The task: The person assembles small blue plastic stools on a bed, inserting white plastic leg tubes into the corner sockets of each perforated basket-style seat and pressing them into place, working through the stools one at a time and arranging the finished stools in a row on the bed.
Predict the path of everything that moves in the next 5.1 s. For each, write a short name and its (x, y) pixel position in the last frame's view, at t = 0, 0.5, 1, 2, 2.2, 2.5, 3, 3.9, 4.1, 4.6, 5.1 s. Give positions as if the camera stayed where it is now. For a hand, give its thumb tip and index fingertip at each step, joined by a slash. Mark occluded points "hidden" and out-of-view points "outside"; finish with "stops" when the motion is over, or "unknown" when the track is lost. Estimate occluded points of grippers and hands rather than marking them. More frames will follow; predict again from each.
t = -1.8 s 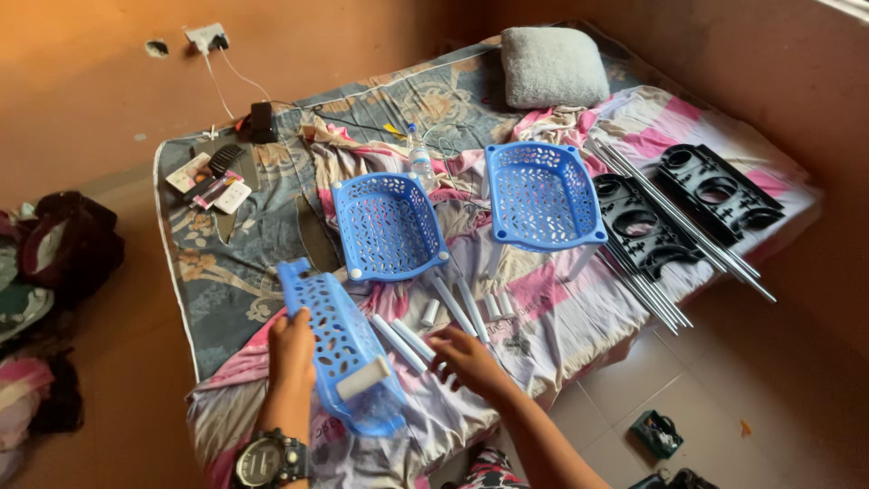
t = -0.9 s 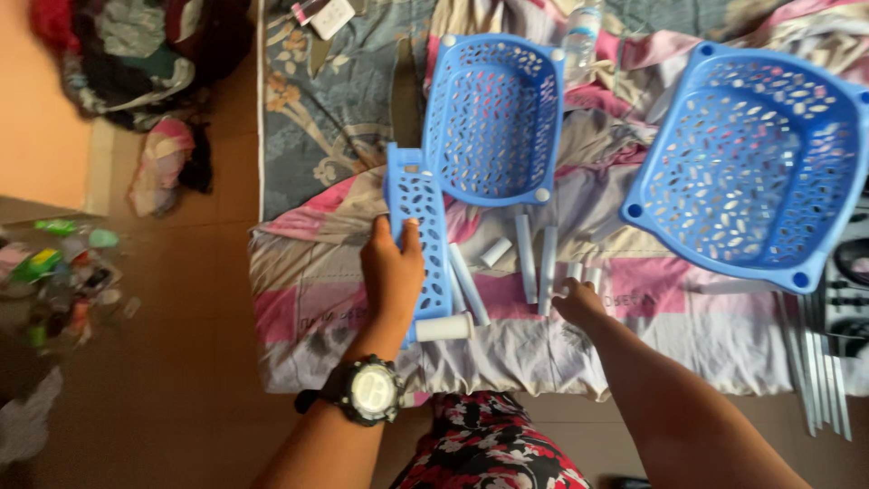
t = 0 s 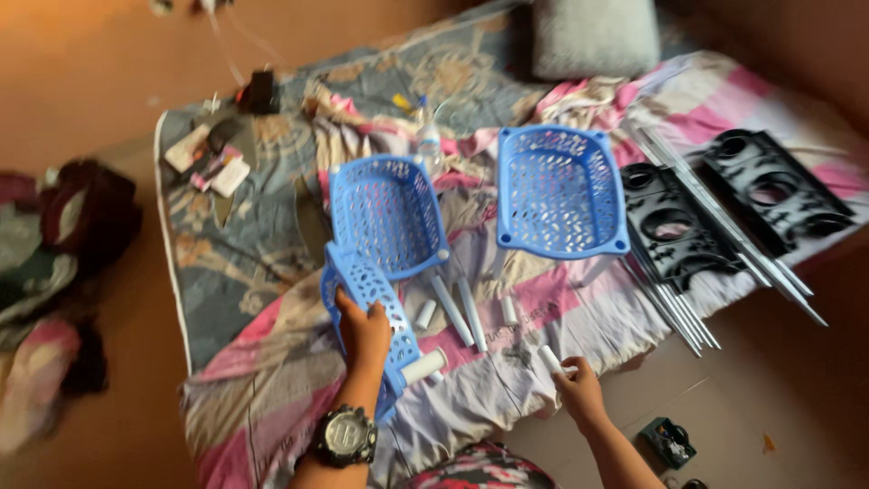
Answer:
blue perforated plastic basket seat: (369, 326) (292, 366) (380, 425) outside outside outside outside (534, 460) (488, 375) (487, 447) (515, 477)
short white plastic leg tube: (551, 361) (577, 459) (530, 444) outside outside (578, 482) outside outside (535, 482) outside outside
left hand: (374, 303)/(342, 286) (237, 338)/(271, 305) (386, 398)/(419, 360) (515, 466)/(533, 437) (514, 465)/(528, 433) (497, 462)/(507, 424) (491, 417)/(530, 443) (518, 423)/(533, 436) (512, 430)/(507, 432) (496, 408)/(499, 429) (497, 418)/(515, 435)
right hand: (551, 371)/(559, 363) (579, 454)/(592, 448) (551, 471)/(560, 437) outside outside/(625, 479) outside/(606, 462) outside outside (568, 443)/(547, 452) (569, 484)/(552, 473) outside

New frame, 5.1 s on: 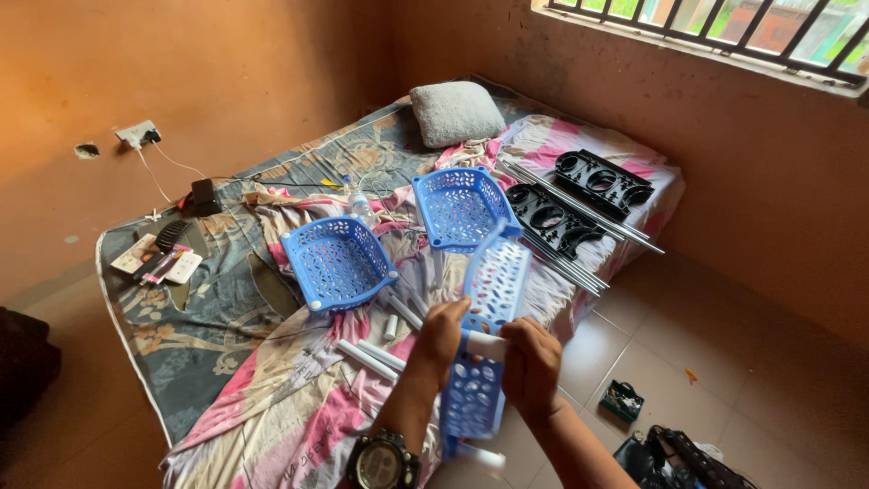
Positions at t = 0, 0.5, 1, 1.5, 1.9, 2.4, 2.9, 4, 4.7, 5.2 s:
blue perforated plastic basket seat: (482, 337) (469, 271) (462, 324) (487, 327) (460, 279) (415, 265) (347, 342) (267, 374) (270, 390) (281, 367)
short white plastic leg tube: (487, 346) (502, 349) (478, 330) (489, 334) (498, 346) (443, 352) (441, 394) (358, 406) (372, 403) (369, 396)
short white plastic leg tube: hidden hidden hidden hidden hidden hidden hidden (457, 305) (461, 318) (420, 298)
left hand: (458, 299)/(474, 312) (482, 308)/(483, 317) (451, 294)/(465, 306) (451, 299)/(469, 305) (472, 314)/(475, 327) (414, 325)/(421, 316) (238, 293)/(267, 290) (193, 365)/(198, 366) (206, 412)/(204, 418) (223, 335)/(226, 337)
right hand: (515, 339)/(508, 335) (521, 323)/(508, 333) (503, 314)/(496, 317) (517, 309)/(508, 301) (522, 327)/(512, 330) (442, 338)/(449, 344) (431, 405)/(431, 398) (457, 330)/(461, 325) (451, 322)/(453, 316) (423, 304)/(424, 298)

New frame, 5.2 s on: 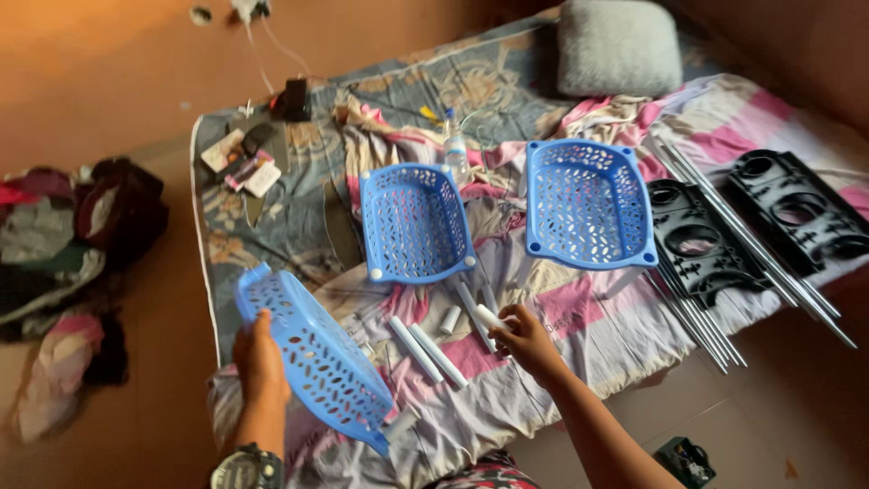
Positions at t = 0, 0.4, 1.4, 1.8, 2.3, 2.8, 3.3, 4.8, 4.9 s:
blue perforated plastic basket seat: (316, 360) (350, 377) outside (498, 480) (520, 408) (524, 350) (563, 394) (468, 422) (469, 390)
short white plastic leg tube: (401, 425) outside outside outside outside outside outside outside outside
short white plastic leg tube: (492, 319) (433, 361) (554, 475) outside (547, 451) (552, 398) (572, 439) (494, 466) (504, 459)
left hand: (262, 312)/(268, 309) (331, 314)/(350, 310) (506, 426)/(524, 418) (491, 404)/(503, 412) (501, 410)/(514, 401) (522, 359)/(522, 348) (557, 336)/(562, 346) (471, 373)/(460, 377) (473, 383)/(459, 382)
right hand: (493, 330)/(497, 320) (453, 382)/(449, 354) (613, 480)/(601, 466) outside (612, 455)/(588, 441) (597, 382)/(573, 392) (628, 450)/(620, 445) (541, 466)/(523, 457) (543, 461)/(525, 452)

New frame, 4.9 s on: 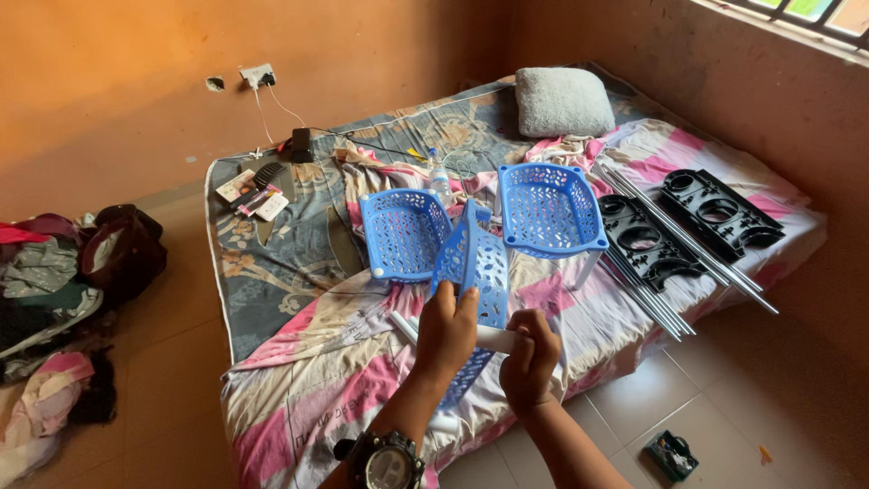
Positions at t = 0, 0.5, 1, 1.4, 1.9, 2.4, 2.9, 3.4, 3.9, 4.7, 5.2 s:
blue perforated plastic basket seat: (468, 299) (510, 202) (498, 232) (460, 246) (400, 246) (416, 251) (391, 262) (346, 282) (308, 340) (328, 325) (340, 313)
short white plastic leg tube: (443, 424) (537, 323) (624, 229) (605, 218) (583, 206) (596, 199) (564, 281) (458, 304) hidden hidden hidden
short white plastic leg tube: (498, 340) (521, 313) (512, 350) (499, 352) (468, 368) (434, 384) (384, 403) (338, 419) (296, 434) (342, 401) (360, 391)
left hand: (472, 289)/(461, 298) (497, 263)/(497, 255) (407, 158)/(426, 184) (397, 211)/(406, 213) (259, 200)/(282, 209) (274, 182)/(286, 190) (256, 204)/(274, 215) (246, 212)/(257, 200) (278, 279)/(280, 298) (293, 293)/(294, 303) (322, 284)/(318, 297)
right hand: (526, 329)/(512, 328) (536, 296)/(532, 303) (498, 343)/(513, 340) (520, 327)/(523, 320) (596, 229)/(606, 197) (591, 201)/(598, 189) (511, 144)/(532, 97) (489, 158)/(497, 161) (495, 305)/(500, 309) (431, 335)/(421, 322) (433, 325)/(427, 317)

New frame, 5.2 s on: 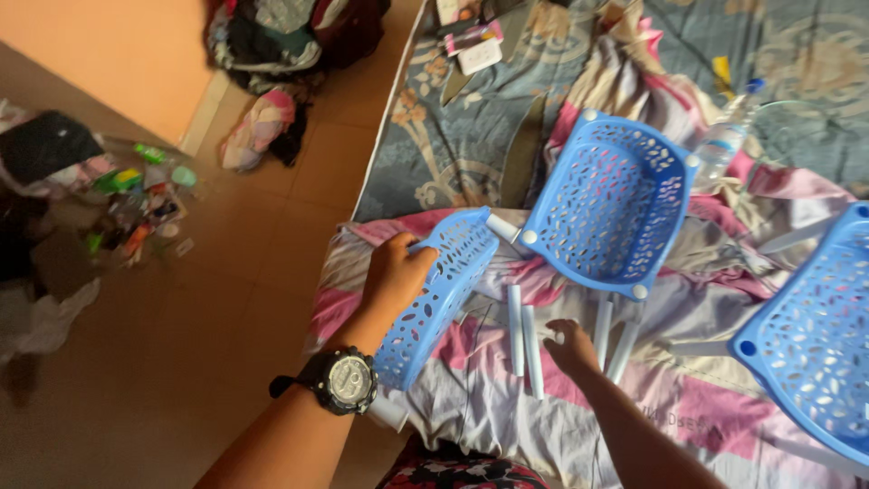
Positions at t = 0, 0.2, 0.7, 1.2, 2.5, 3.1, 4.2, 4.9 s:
blue perforated plastic basket seat: (432, 296) (434, 302) (427, 323) (398, 354) outside outside outside (567, 290)
short white plastic leg tube: (387, 410) (391, 409) (392, 407) (356, 449) outside outside outside hidden
short white plastic leg tube: (559, 336) (579, 362) (617, 420) (577, 447) (598, 440) (655, 478) outside hidden
left hand: (433, 249)/(424, 255) (452, 244)/(440, 252) (464, 242)/(446, 218) (433, 253)/(448, 259) (559, 458)/(570, 459) (651, 435)/(657, 441) (653, 426)/(656, 428) (562, 461)/(574, 453)
right hand: (543, 337)/(546, 320) (573, 356)/(573, 349) (633, 455)/(633, 432) outside/(585, 472) outside/(640, 480) outside outside outside/(699, 452)

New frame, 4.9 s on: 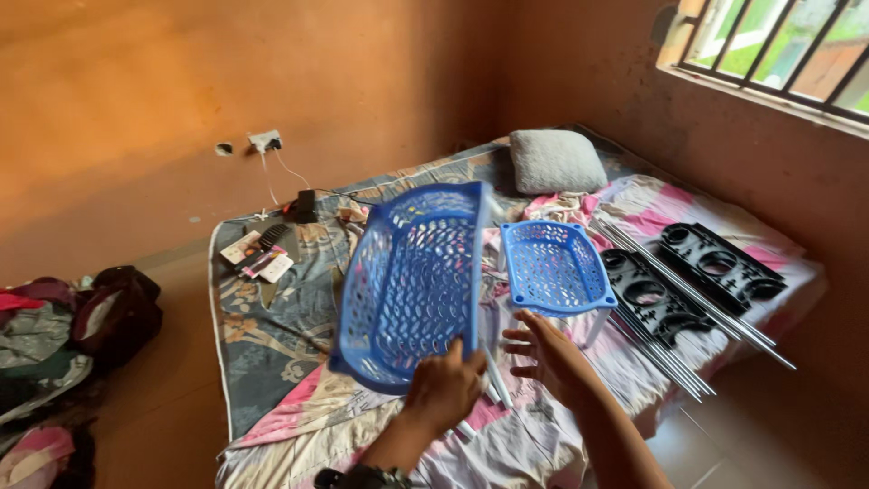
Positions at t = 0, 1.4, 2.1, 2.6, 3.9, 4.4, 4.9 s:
blue perforated plastic basket seat: (411, 288) (333, 293) (304, 331) (288, 431) (293, 448) (307, 452) (310, 447)
short white plastic leg tube: hidden (349, 390) (347, 415) hidden hidden hidden hidden
left hand: (477, 371)/(478, 363) (339, 394)/(365, 389) (348, 415)/(367, 411) outside outside outside (417, 429)/(411, 425)
right hand: (525, 314)/(512, 314) (573, 365)/(556, 354) (562, 378)/(550, 372) (567, 418)/(555, 414) (551, 471)/(543, 470) outside (644, 480)/(630, 477)

